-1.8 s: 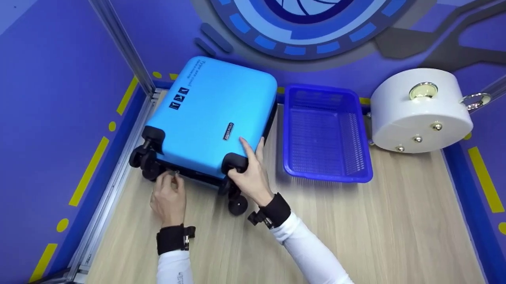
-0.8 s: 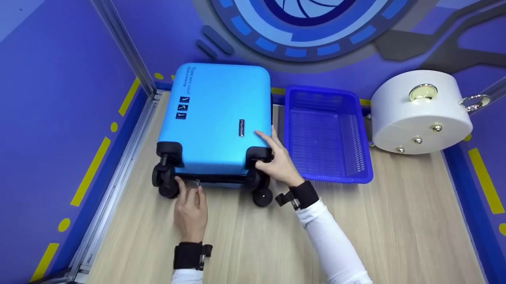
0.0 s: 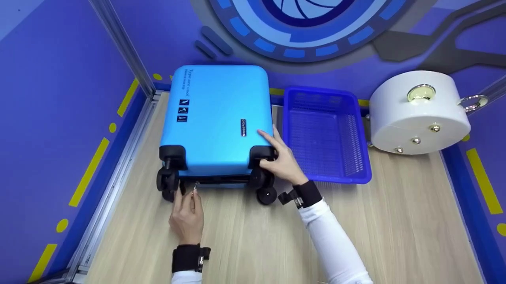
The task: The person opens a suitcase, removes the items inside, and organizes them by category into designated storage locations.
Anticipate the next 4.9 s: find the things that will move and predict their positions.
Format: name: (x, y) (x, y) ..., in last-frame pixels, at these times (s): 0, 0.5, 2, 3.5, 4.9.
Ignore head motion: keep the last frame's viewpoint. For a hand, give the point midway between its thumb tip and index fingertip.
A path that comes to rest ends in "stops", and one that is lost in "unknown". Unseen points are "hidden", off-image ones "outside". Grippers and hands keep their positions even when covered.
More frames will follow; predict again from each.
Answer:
left hand: (198, 195) (185, 190) (168, 183) (152, 158) (231, 187)

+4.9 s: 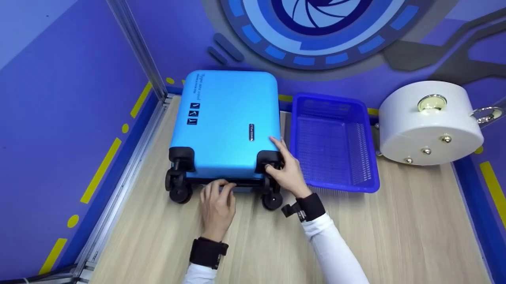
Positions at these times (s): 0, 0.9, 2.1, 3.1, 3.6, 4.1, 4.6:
light blue suitcase: (228, 130) (226, 128) (221, 124) (214, 123) (203, 118) (196, 120) (178, 125)
left hand: (237, 190) (235, 183) (221, 180) (195, 178) (179, 176) (166, 178) (159, 176)
right hand: (273, 156) (272, 150) (274, 171) (254, 187) stops

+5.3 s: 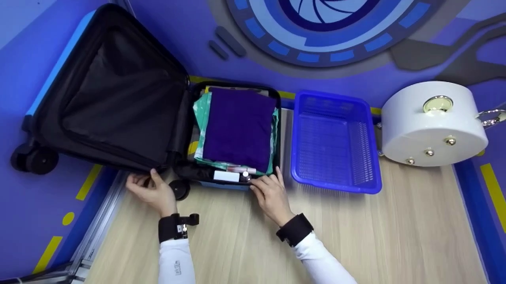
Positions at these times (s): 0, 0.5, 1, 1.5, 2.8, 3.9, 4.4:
folded purple garment: (239, 129) (239, 129) (239, 129) (239, 129) (251, 130) stops
blue plastic basket: (334, 141) (334, 141) (334, 141) (334, 141) (337, 143) (332, 157) (332, 157)
left hand: (149, 174) (152, 174) (195, 146) (219, 138) stops
right hand: (253, 187) (251, 193) (262, 193) (279, 196) (290, 162) (272, 139) (271, 138)

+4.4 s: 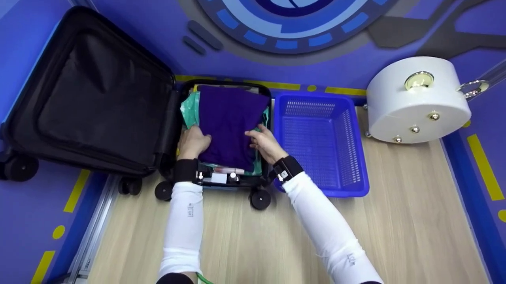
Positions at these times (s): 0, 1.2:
right hand: (257, 131) (244, 126)

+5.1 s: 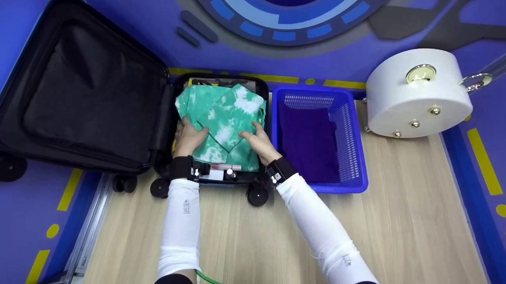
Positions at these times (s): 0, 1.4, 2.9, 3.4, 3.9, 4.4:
green tie-dye shirt: (222, 126) (225, 123) (221, 120) (215, 123) (215, 118) (216, 111)
left hand: (198, 124) (212, 123) (202, 120) (195, 128) (188, 127) (189, 118)
right hand: (250, 130) (255, 128) (249, 130) (249, 126) (249, 119) (254, 110)

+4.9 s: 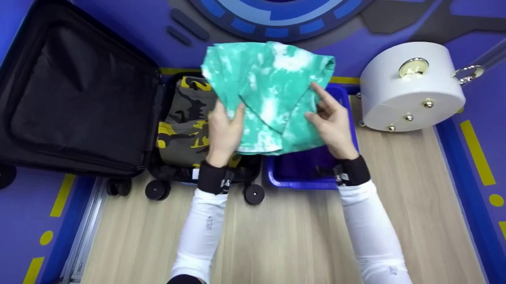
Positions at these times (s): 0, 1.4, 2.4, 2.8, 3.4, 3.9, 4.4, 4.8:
green tie-dye shirt: (270, 96) (310, 140) stops
yellow camouflage garment: (188, 122) (188, 122) (188, 122) (188, 122) (188, 122) (209, 121) (209, 120) (212, 118)
left hand: (243, 103) (289, 130) (290, 148) (292, 144) (228, 106) (177, 126) (182, 128) (189, 118)
right hand: (312, 103) (339, 125) (323, 128) (324, 127) (286, 113) (243, 124) (240, 129) (239, 128)

